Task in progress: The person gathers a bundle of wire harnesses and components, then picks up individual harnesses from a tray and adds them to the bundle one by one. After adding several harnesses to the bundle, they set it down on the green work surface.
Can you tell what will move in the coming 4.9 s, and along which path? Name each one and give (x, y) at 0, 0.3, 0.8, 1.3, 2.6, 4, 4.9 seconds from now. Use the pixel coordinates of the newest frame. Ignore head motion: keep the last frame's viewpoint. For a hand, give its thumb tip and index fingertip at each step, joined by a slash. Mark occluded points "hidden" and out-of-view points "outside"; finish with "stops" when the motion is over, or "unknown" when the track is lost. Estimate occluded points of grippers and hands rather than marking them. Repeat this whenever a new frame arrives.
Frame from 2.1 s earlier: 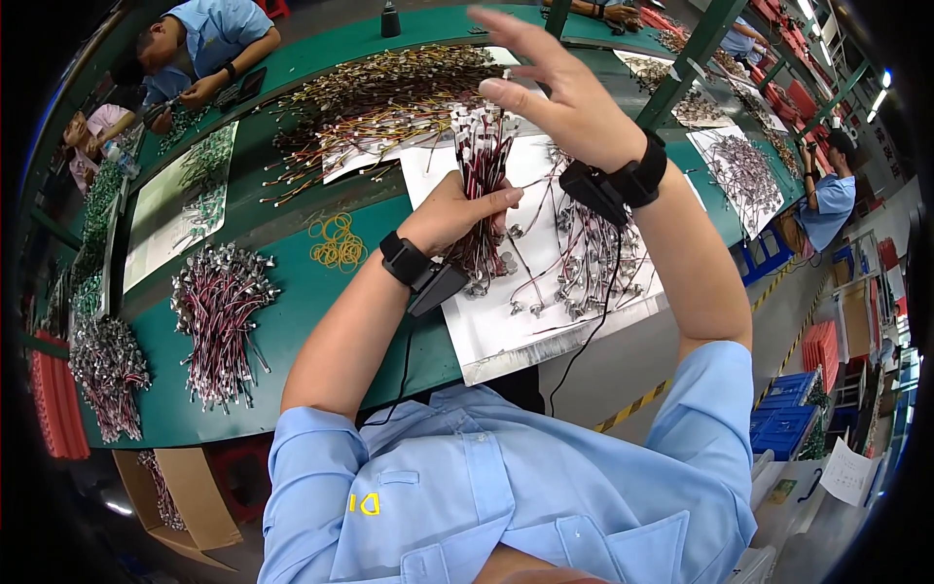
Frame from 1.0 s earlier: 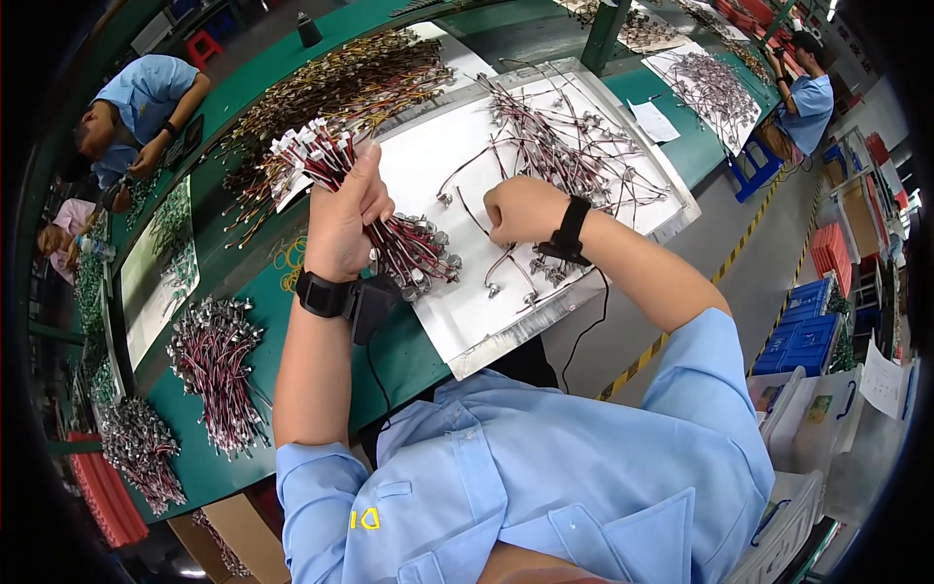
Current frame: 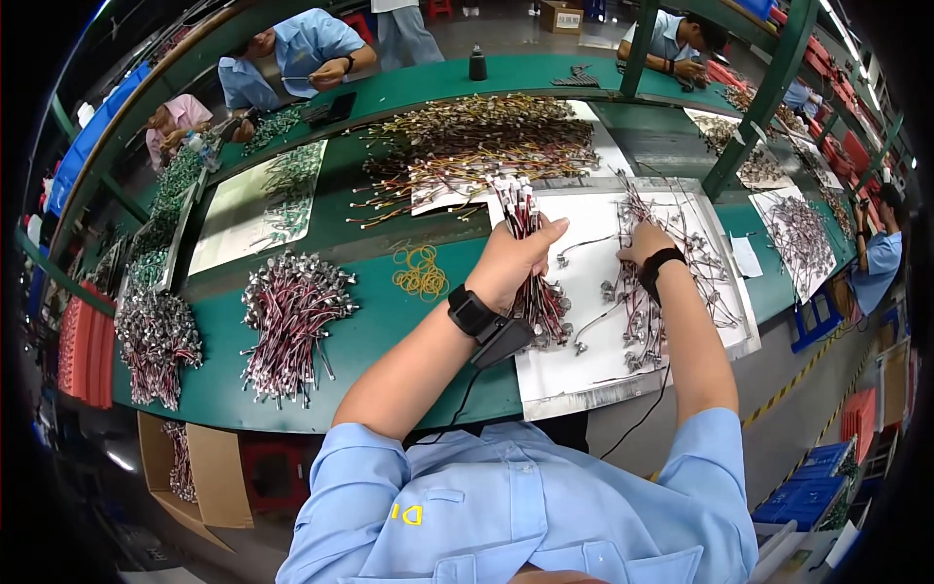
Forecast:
bundle of red, black and white wire harnesses: (531, 263) (537, 267) (540, 257) (569, 250) (596, 253) (575, 255) (578, 237)
left hand: (566, 225)/(550, 237) (571, 229)/(556, 241) (570, 215)/(562, 230) (606, 223)/(599, 226) (621, 244)/(615, 219) (603, 229)/(600, 222) (607, 202)/(601, 214)
right hand: (623, 257)/(640, 251) (635, 247)/(645, 243) (641, 223)/(646, 197) (592, 254)/(611, 198) (622, 221)/(609, 228) (674, 189)/(681, 190) (599, 288)/(611, 223)

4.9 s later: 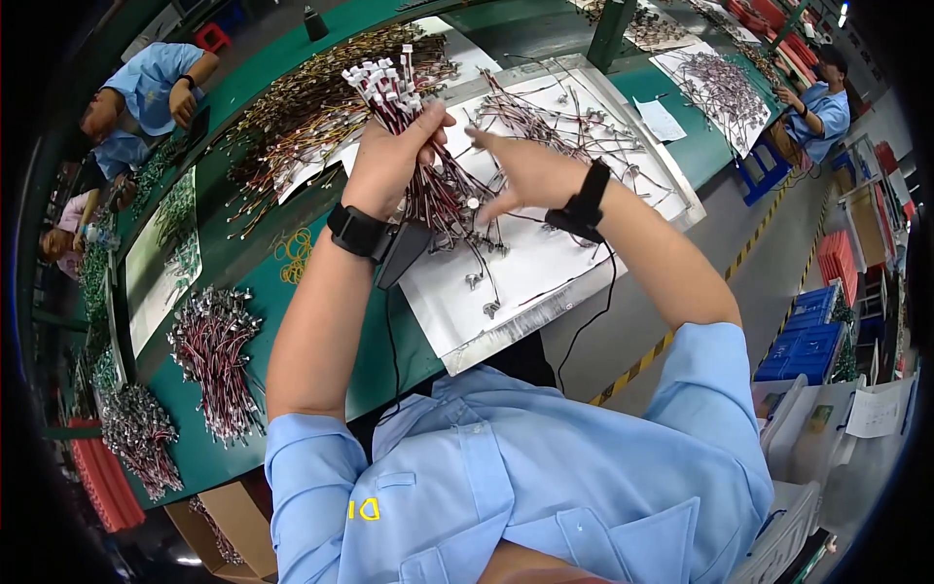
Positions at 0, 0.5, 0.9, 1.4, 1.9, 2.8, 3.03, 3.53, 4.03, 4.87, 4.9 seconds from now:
bundle of red, black and white wire harnesses: (422, 158) (354, 133) (398, 157) (426, 173) (434, 179) (413, 154) (389, 131) (327, 138) (359, 177) (422, 203) (423, 189)
left hand: (440, 106)/(443, 121) (347, 68)/(359, 99) (418, 124)/(419, 138) (459, 150)/(453, 149) (463, 144)/(458, 150) (432, 106)/(438, 124) (400, 73)/(409, 98) (310, 57)/(330, 75) (375, 115)/(388, 130) (423, 152)/(431, 157) (416, 144)/(426, 151)
right hand: (477, 202)/(470, 126) (541, 154)/(551, 147) (541, 176)/(549, 135) (457, 97)/(459, 69) (465, 96)/(455, 81) (520, 141)/(518, 110) (487, 276)/(475, 255) (453, 201)/(439, 182) (477, 171)/(471, 149) (402, 170)/(380, 112) (420, 162)/(397, 116)

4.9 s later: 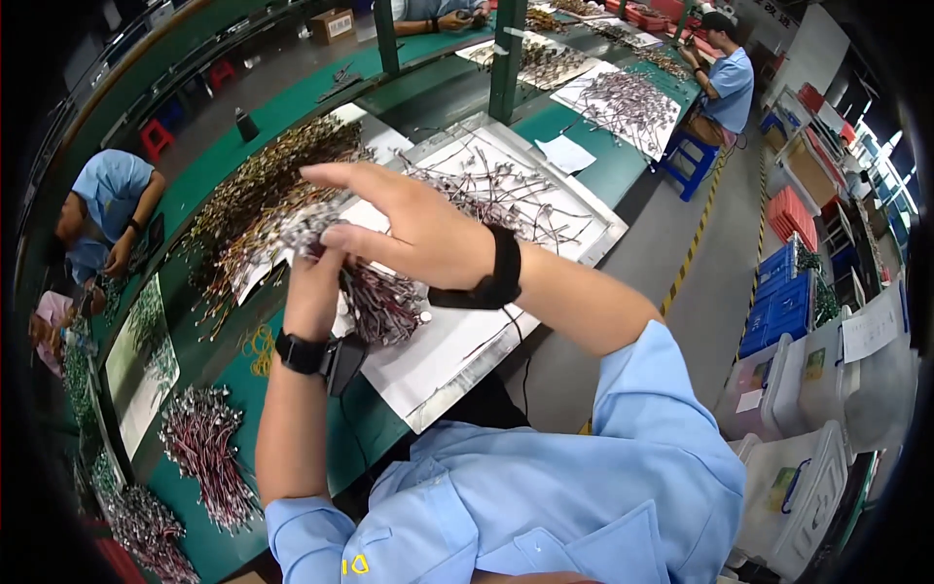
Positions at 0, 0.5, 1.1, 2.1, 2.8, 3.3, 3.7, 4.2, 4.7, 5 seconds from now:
bundle of red, black and white wire harnesses: (358, 274) (372, 338) (306, 349) (265, 417) (294, 401) (282, 403) (285, 401) (298, 403) (286, 401) (289, 401)
left hand: (343, 236)/(354, 239) (394, 336)/(391, 329) (304, 428)/(303, 392) (226, 371)/(238, 369) (281, 367)/(297, 365) (276, 374)/(289, 383) (267, 367)/(283, 354) (295, 371)/(314, 378) (270, 372)/(285, 367) (277, 371)/(294, 362)
right hand: (339, 258)/(316, 219) (377, 275)/(324, 346) (274, 364)/(294, 379) (287, 400)/(290, 356) (302, 351)/(301, 343) (304, 355)/(296, 350) (313, 370)/(305, 363) (304, 355)/(298, 336) (312, 356)/(297, 337) (314, 353)/(298, 342)

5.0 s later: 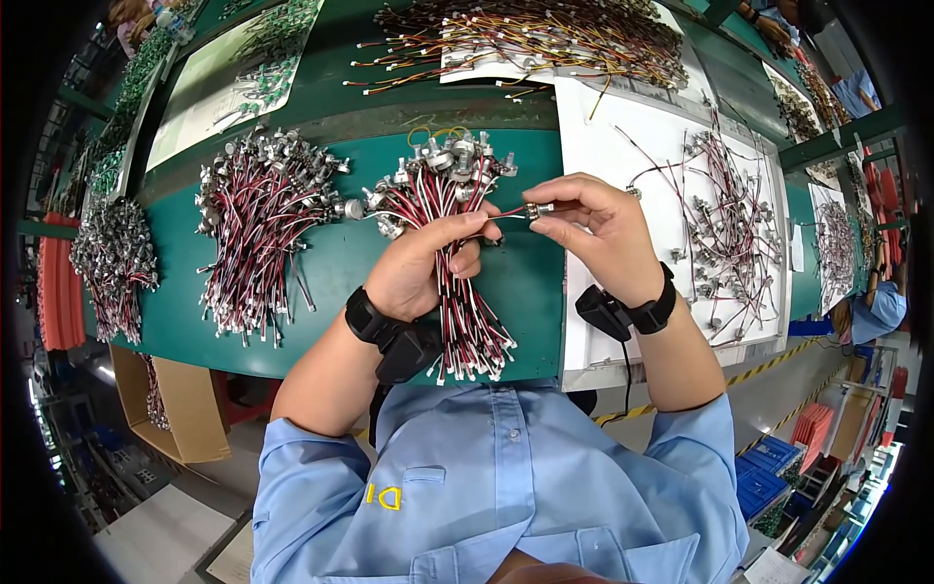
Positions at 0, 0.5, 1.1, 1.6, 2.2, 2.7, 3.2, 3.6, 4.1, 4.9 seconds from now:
bundle of red, black and white wire harnesses: (451, 254) (453, 255) (463, 272) (461, 267) (460, 261) (463, 266) (458, 259) (459, 273) (475, 277) (452, 263)
left hand: (469, 208)/(494, 212) (474, 208)/(497, 214) (488, 224)/(499, 246) (481, 222)/(482, 244) (479, 211)/(502, 217) (483, 219)/(504, 240) (483, 218)/(502, 222) (497, 230)/(523, 244) (516, 228)/(532, 255) (487, 232)/(495, 233)
right hand: (541, 229)/(532, 200) (533, 270)/(521, 244) (554, 216)/(545, 191) (549, 208)/(537, 191) (557, 240)/(545, 225) (543, 209)/(541, 194) (547, 220)/(548, 205) (557, 218)/(563, 194) (549, 238)/(549, 214) (533, 247)/(544, 210)

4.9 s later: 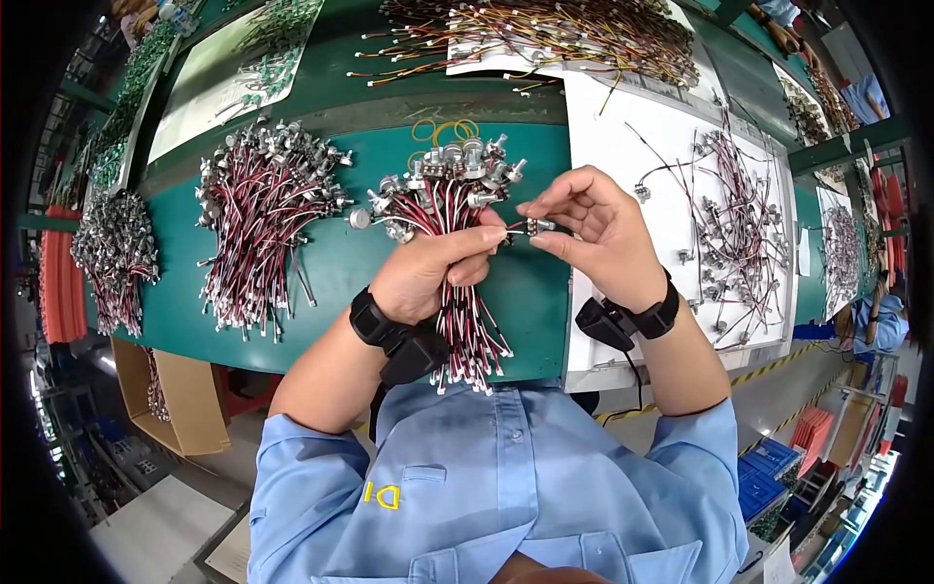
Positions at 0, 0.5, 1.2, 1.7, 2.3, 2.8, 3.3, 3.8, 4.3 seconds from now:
left hand: (491, 227)/(500, 228) (498, 224)/(519, 235) (491, 216)/(473, 257) (490, 213)/(500, 237) (484, 218)/(515, 244) (484, 217)/(507, 233) (485, 213)/(509, 225) (491, 222)/(523, 251) (477, 205)/(509, 228)
right hand: (539, 244)/(550, 206) (541, 240)/(546, 211) (538, 242)/(545, 193) (541, 251)/(537, 207) (544, 230)/(552, 186) (546, 241)/(545, 205) (548, 236)/(549, 210) (547, 227)/(551, 190) (542, 241)/(542, 209)

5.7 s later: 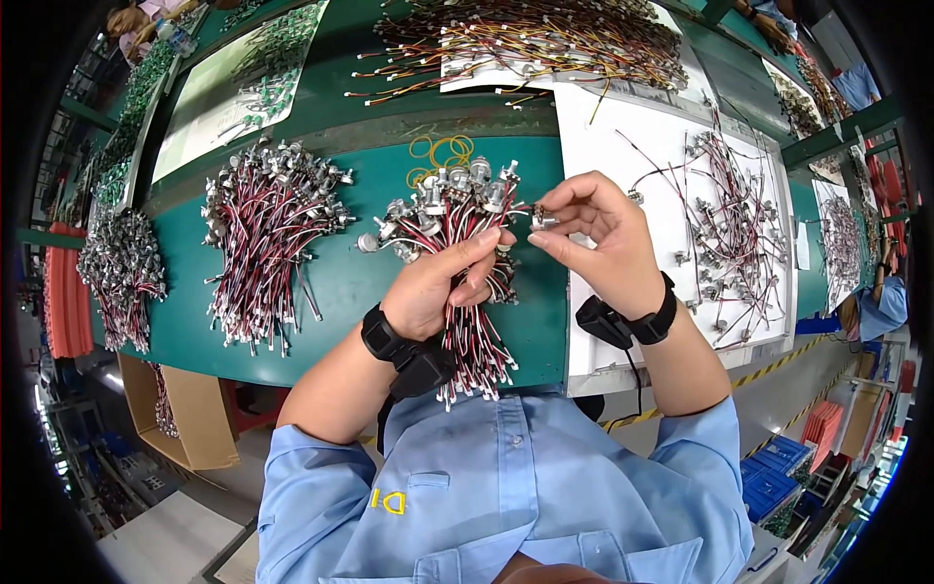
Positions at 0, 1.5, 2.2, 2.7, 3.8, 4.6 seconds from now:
bundle of red, black and white wire harnesses: (460, 274) (469, 289) (477, 291) (461, 271) stops
left hand: (485, 229)/(512, 247) (514, 236)/(516, 272) (516, 229)/(535, 254) (488, 222)/(505, 250) (490, 238)/(485, 262) (468, 224)/(509, 251)
right hand: (540, 244)/(549, 203) (542, 251)/(544, 228) (556, 249)/(551, 224) (539, 234)/(533, 211) (538, 267)/(527, 237) (542, 304)/(538, 273)

